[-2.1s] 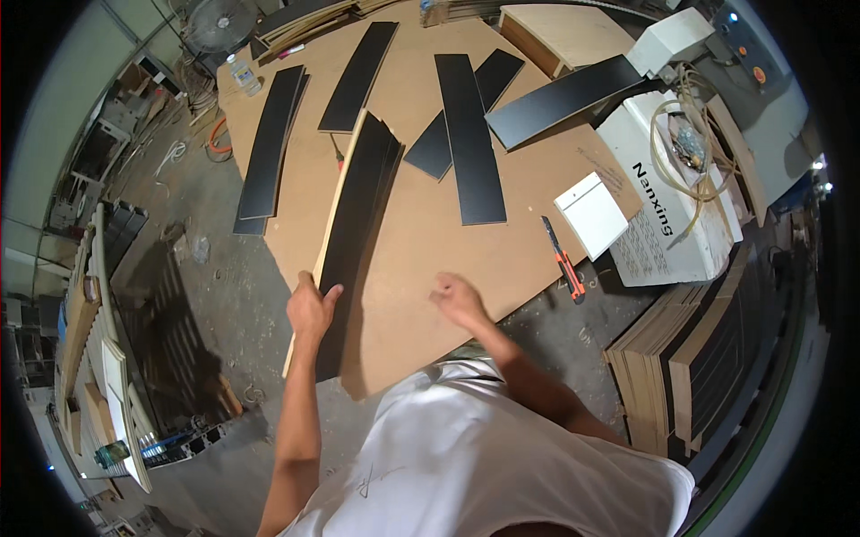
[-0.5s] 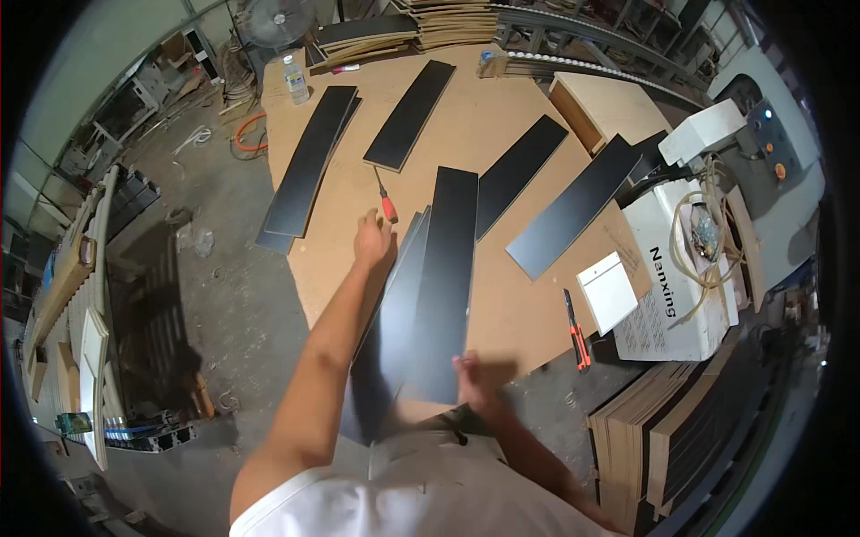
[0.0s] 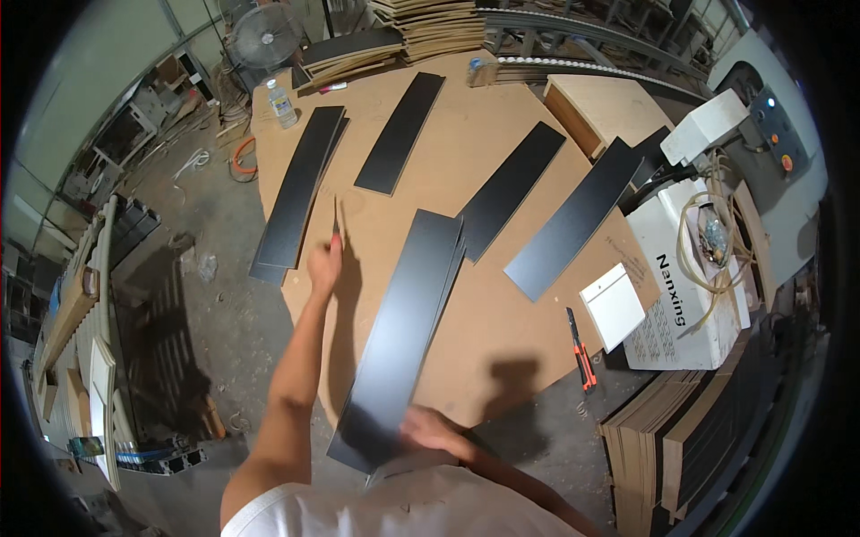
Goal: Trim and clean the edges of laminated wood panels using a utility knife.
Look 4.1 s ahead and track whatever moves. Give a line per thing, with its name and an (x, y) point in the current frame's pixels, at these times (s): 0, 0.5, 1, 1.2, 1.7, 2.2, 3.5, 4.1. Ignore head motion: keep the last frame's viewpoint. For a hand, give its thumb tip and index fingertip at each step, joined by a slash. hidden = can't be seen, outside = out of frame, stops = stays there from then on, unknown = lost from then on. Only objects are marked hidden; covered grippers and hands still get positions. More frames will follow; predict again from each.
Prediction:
orange and black utility knife: (580, 352) (577, 345) (584, 347) (549, 362) (428, 403) (418, 413) (422, 394) (443, 351)
red-handled screwdriver: (336, 231) (368, 122) stops
left hand: (339, 236)/(334, 253) (418, 335)/(386, 294) (397, 422)/(355, 389) (396, 422)/(357, 388) (391, 428)/(349, 398) unknown
right hand: (401, 425)/(406, 420) (563, 350)/(593, 331) (575, 354)/(586, 351) (546, 369)/(551, 361) (432, 411)/(436, 401) (422, 422)/(425, 403) (426, 397)/(430, 392) (442, 364)/(448, 360)

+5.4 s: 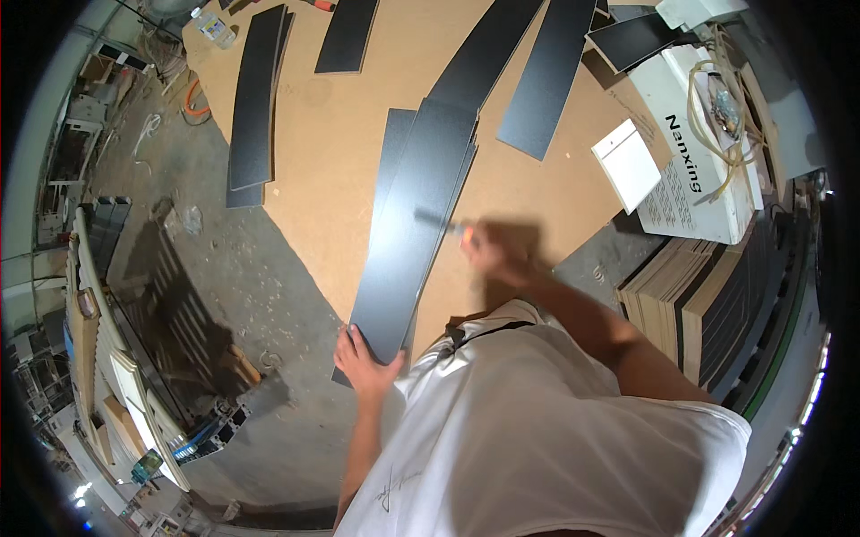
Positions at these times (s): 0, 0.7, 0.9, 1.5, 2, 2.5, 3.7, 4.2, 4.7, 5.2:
orange and black utility knife: (464, 231) (484, 178) (507, 145) (417, 259) (393, 294) (568, 208) (562, 227) (562, 227) (560, 220) (558, 214)
stack of black laminated panels: (396, 242) (394, 249) (393, 248) (384, 273) (384, 273) (403, 252) (422, 282) (426, 281) (412, 318) (412, 318)
black laminated panel: (410, 231) (409, 254) (407, 255) (394, 247) (394, 247) (413, 254) hidden hidden hidden hidden
black laminated panel: (548, 74) (548, 74) (548, 74) (548, 74) (548, 74) (548, 74) (545, 62) (539, 45) (477, 34) (358, 160)
left hand: (399, 353)/(353, 326) (389, 371)/(346, 348) (388, 371)/(344, 347) (388, 247)/(389, 235) (271, 299)/(276, 290) (367, 337)/(347, 327) (355, 379)/(333, 365) (397, 344)/(375, 318) (412, 268)/(396, 236) (375, 247)/(382, 251)
right hand: (462, 242)/(465, 235) (481, 186)/(487, 178) (506, 153)/(514, 148) (419, 279)/(418, 250) (396, 311)/(387, 287) (563, 216)/(572, 207) (555, 90)/(545, 99) (569, 68)/(561, 84) (530, 52)/(504, 60) (554, 204)/(577, 182)

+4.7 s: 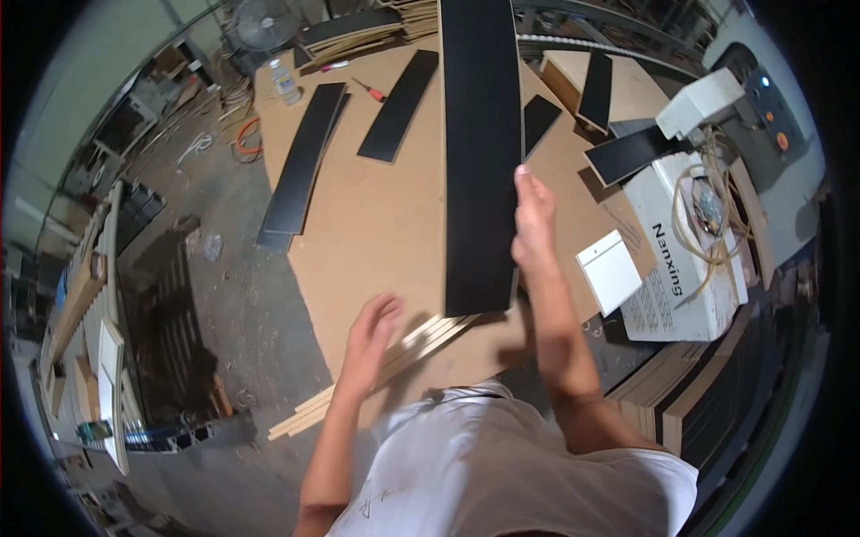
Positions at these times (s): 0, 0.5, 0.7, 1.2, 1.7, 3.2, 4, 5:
orange and black utility knife: (541, 319) (540, 313) (550, 316) (465, 318) (441, 322) (524, 128) (570, 1) hidden
black laminated panel: (481, 150) (376, 233) (363, 216) (331, 185) (309, 187) (423, 180) (441, 197) (611, 265)
left hand: (398, 323)/(392, 298) (374, 307)/(378, 313) (364, 294)/(371, 296) (330, 272)/(341, 262) (319, 285)/(331, 272) (385, 377)/(381, 367) (383, 395)/(377, 390) (395, 373)/(421, 351)
right hand: (520, 168)/(500, 173) (537, 303)/(560, 286) (548, 326)/(558, 317) (471, 335)/(466, 311) (443, 337)/(444, 313) (516, 145)/(527, 118) (555, 10)/outside (651, 210)/(618, 160)

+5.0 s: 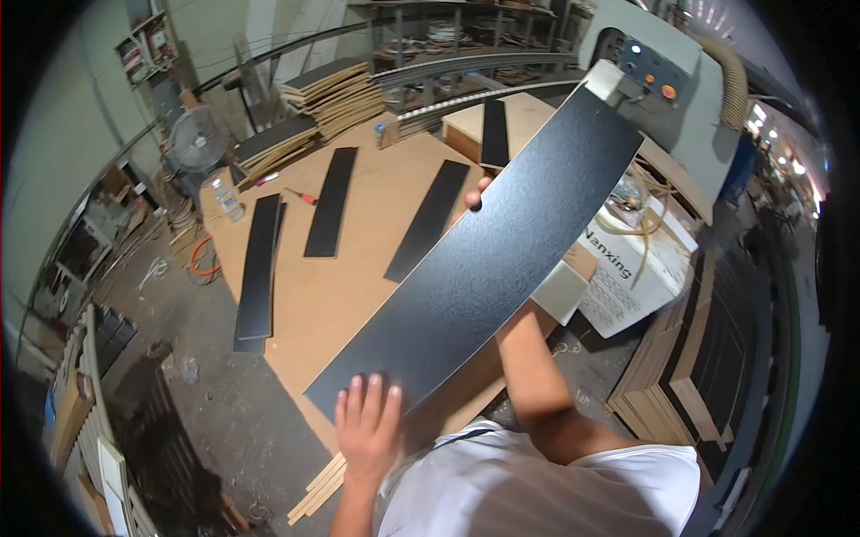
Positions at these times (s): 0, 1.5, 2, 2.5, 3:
orange and black utility knife: hidden (535, 347) (525, 344) (525, 368) hidden
stack of black laminated panels: (322, 486) (322, 486) (322, 486) (417, 411) (419, 412)
black laminated panel: (490, 255) (368, 374) (386, 382) hidden hidden
black laminated panel: (490, 221) (490, 221) (490, 221) (492, 213) (499, 199)
left hand: (380, 418)/(394, 389) (317, 434)/(312, 425) (369, 443)/(347, 406) (389, 455)/(380, 432) (398, 431)/(358, 401)
right hand: (532, 210)/(488, 186) (528, 328)/(526, 338) (518, 343)/(527, 340) (503, 250)/(501, 256) (513, 229)/(501, 234)

